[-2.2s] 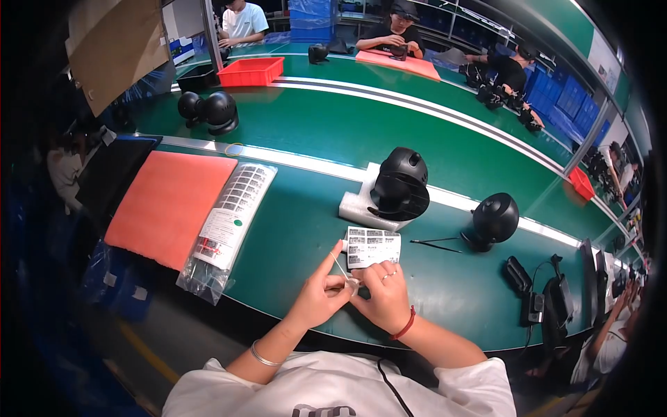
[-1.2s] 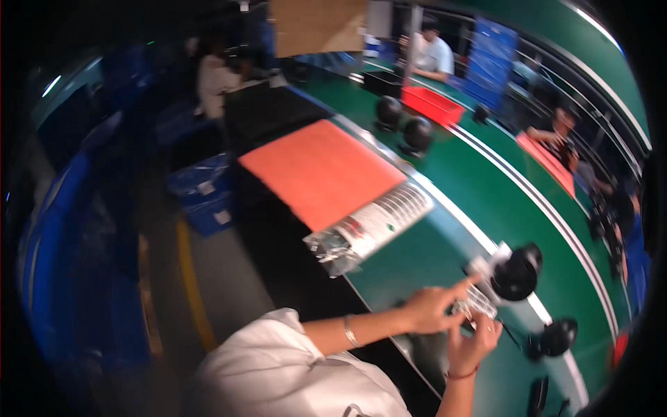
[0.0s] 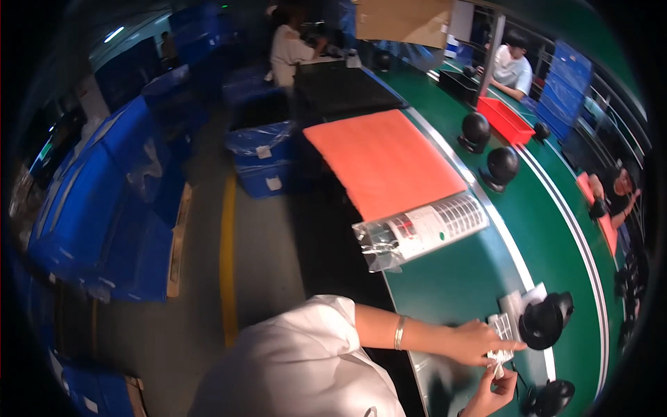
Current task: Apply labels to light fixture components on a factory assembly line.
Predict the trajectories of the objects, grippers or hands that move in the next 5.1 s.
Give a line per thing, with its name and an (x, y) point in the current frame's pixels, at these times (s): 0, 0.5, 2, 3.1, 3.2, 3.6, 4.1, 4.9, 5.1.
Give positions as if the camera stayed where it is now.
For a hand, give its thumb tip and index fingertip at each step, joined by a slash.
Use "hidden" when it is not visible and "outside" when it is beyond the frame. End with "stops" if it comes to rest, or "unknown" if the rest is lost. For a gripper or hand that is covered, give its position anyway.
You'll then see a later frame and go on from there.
black dome light fixture: (500, 168) (500, 168) (500, 168) (533, 212) (532, 214) (557, 211) hidden outside outside
black dome light fixture: (474, 131) (474, 131) (474, 131) (474, 131) (474, 131) (474, 131) (474, 131) (474, 131) (528, 200)
thin rubber band: hidden (534, 347) hidden hidden hidden hidden hidden (490, 261) (487, 260)
small folded white paper: (499, 366) (527, 360) hidden hidden hidden hidden hidden hidden hidden
left hand: (488, 361)/(525, 340) (515, 360)/(548, 338) (539, 354)/(568, 351) (491, 263)/(481, 266) (487, 264)/(481, 263) (486, 252)/(476, 252) (484, 248)/(475, 246) (493, 265)/(486, 261) (491, 281)/(490, 275)
right hand: (491, 366)/(495, 372) (520, 363)/(532, 362) (524, 390)/(526, 394) (526, 216)/(555, 205) (523, 219)/(554, 208) (551, 207)/(582, 196) unknown

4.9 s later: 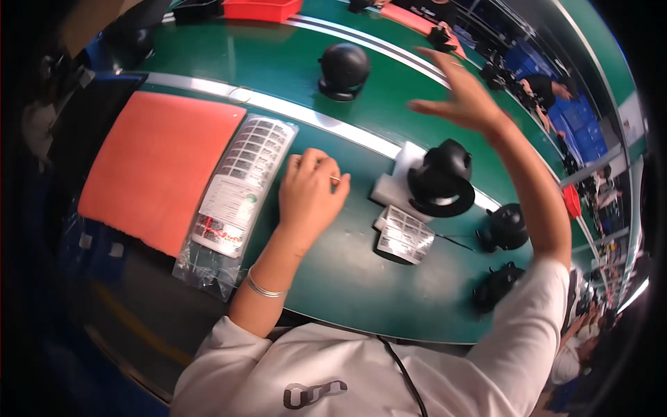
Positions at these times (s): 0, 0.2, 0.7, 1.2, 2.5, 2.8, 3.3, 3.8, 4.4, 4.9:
black dome light fixture: (343, 71) (347, 75) (180, 124) (150, 150) (151, 156) stops
sheet of RoHS labels: (405, 236) (405, 236) (405, 236) (405, 236) (415, 236) (413, 244) (422, 220) (406, 270) (394, 250) (395, 235)
black tweezers: (454, 241) (454, 241) (454, 241) (454, 241) (462, 243) (455, 246) (460, 250) (444, 279) (474, 267) (468, 265)
thin rubber band: (336, 179) (332, 178) (325, 176) (318, 174) (313, 176) stops
left hand: (343, 178)/(332, 181) (355, 193)/(349, 187) (340, 202)/(338, 199) (321, 182)/(315, 159) (407, 244)/(413, 227) (409, 227)/(413, 208) (395, 236)/(408, 239) (409, 258)/(413, 235) (398, 240)/(403, 231) (392, 223)/(396, 203)
right hand: (416, 107)/(421, 49) (365, 94)/(340, 47) (187, 137)/(160, 101) (166, 200)/(143, 171) (455, 256)/(461, 246) (449, 255)/(454, 245) (451, 254)/(455, 246) (431, 267)/(430, 265) (487, 248)/(466, 244) (448, 265)/(456, 249)

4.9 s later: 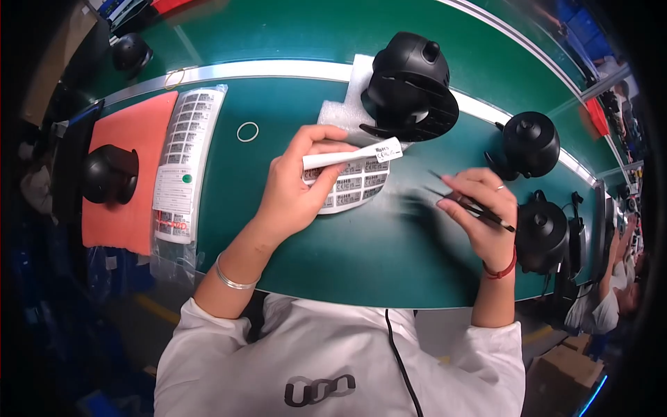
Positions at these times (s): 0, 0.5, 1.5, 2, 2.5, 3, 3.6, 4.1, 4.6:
black dome light fixture: (411, 88) (411, 88) (411, 88) (411, 88) (411, 88) (430, 16) (466, 29) stops
black dome light fixture: (131, 53) (131, 53) (131, 53) (131, 53) (131, 53) (131, 53) (131, 53) (193, 21) (397, 98)
sheet of RoHS labels: (351, 177) (352, 198) (353, 211) (353, 214) (352, 208) (358, 208) hidden hidden (389, 221)
black tweezers: (471, 204) (472, 201) (417, 180) (423, 178) (511, 157) hidden hidden hidden hidden
left hand: (343, 163)/(339, 136) (345, 182)/(349, 144) (346, 193)/(353, 153) (346, 196)/(354, 156) (345, 193)/(349, 153) (353, 193)/(359, 152) (362, 220)/(376, 183) (357, 222)/(366, 186) (365, 201)/(368, 179)
right hand: (441, 207)/(448, 183) (444, 182)/(451, 173) (405, 168)/(407, 156) (409, 163)/(411, 155) (484, 131)/(482, 99) (417, 39)/(421, 33) (265, 42)/(245, 36) (259, 19)/(276, 8) (437, 114)/(448, 79)

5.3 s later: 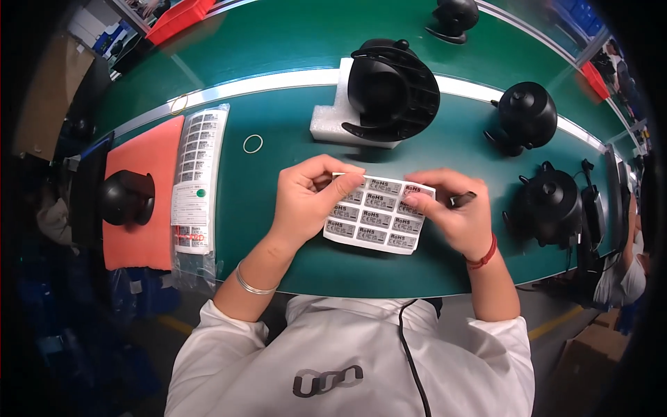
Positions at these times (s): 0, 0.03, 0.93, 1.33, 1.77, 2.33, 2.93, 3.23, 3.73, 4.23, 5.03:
sheet of RoHS labels: (379, 214) (376, 213) (384, 199) (386, 184) (394, 179) (388, 189) (389, 193) (389, 195) (394, 200) (386, 198) hidden
black tweezers: (462, 199) (462, 200) (458, 199) (485, 167) (478, 194) (436, 218) (432, 192) (428, 183) (449, 169) (431, 190) (439, 184)
left hand: (359, 175)/(359, 168) (355, 176)/(356, 169) (359, 179)/(365, 173) (358, 173)/(362, 160) (355, 174)/(342, 134) (365, 192)/(355, 137) (367, 193)/(339, 124) (367, 198)/(344, 127) (370, 201)/(351, 130) (370, 199)/(349, 124) unknown
right hand: (407, 198)/(410, 178) (406, 200)/(409, 176) (417, 186)/(420, 186) (480, 149)/(467, 151) (453, 198)/(474, 167) (404, 210)/(408, 193) (422, 187)/(409, 162) (419, 182)/(407, 157) (431, 163)/(432, 149) (415, 178)/(407, 165) (429, 180)/(418, 161)

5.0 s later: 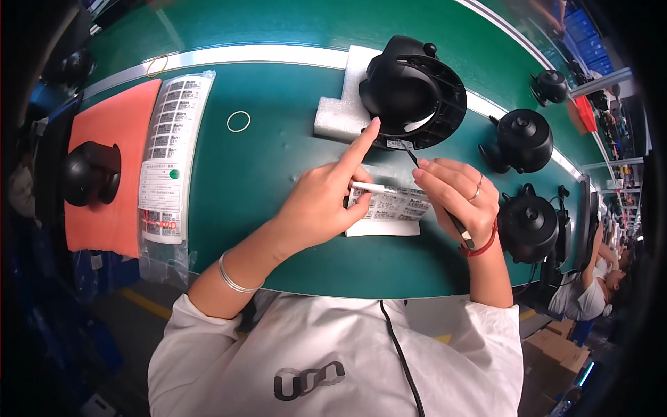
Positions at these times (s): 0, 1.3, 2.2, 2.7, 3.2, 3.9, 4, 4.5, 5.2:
black dome light fixture: (520, 141) (520, 141) (520, 141) (522, 139) (454, 98) (424, 96) stops
black dome light fixture: (413, 93) (413, 93) (435, 14) (485, 41) stops
sheet of RoHS labels: hidden (389, 190) (376, 194) (375, 192) (383, 198) (358, 200) (364, 198) (375, 175) (368, 171)
black tweezers: (440, 198) hidden hidden hidden hidden (403, 202) (422, 197) (449, 201) (478, 205)
right hand: (428, 191)/(425, 173) (508, 126)/(498, 111) (404, 45)/(412, 41) (488, 164)/(488, 161) (473, 121)/(481, 99) (397, 200)/(390, 191) (413, 188)/(400, 184) (462, 206)/(462, 178) (468, 189)/(461, 200)

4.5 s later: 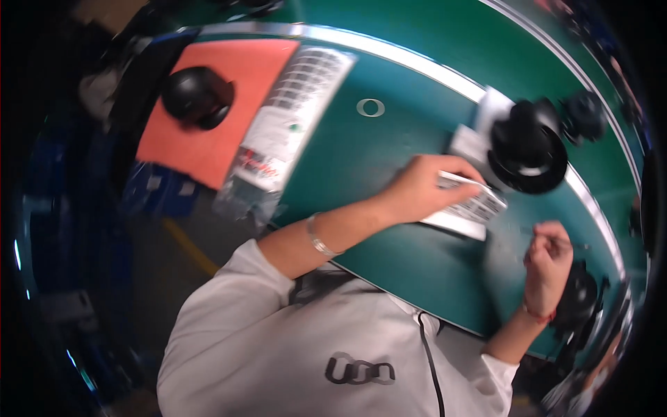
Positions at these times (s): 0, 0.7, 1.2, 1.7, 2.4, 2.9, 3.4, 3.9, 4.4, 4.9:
black dome light fixture: (527, 146) (527, 146) (527, 146) (527, 146) (527, 146) (527, 146) (532, 142) (555, 74) (579, 114) (579, 114)
black dome light fixture: (575, 295) (575, 295) (575, 295) (575, 295) (575, 295) (575, 295) (575, 295) (575, 295) (577, 298) (588, 253)
sheet of RoHS labels: (471, 197) (468, 191) (461, 208) (459, 216) (454, 212) (460, 209) (450, 214) (449, 214) (449, 213) (464, 214)
black tweezers: (521, 242) (539, 257) (520, 270) (532, 244) (505, 229) (512, 234) hidden hidden hidden hidden
left hand: (476, 193)/(476, 185) (472, 188)/(471, 165) (465, 207)/(469, 162) (456, 213)/(477, 159) (453, 208)/(464, 141) (461, 207)/(481, 142) (451, 207)/(464, 143) (451, 207)/(466, 142) (450, 206)/(462, 139) (468, 210)/(485, 161)
right hand: (532, 247)/(536, 225) (536, 239)/(527, 248) (503, 258)/(519, 243) (521, 234)/(528, 222) (500, 219)/(504, 198) (503, 206)/(509, 195) (540, 157)/(553, 144) (537, 100)/(535, 94) (527, 301)/(542, 288) (570, 280)/(580, 276)

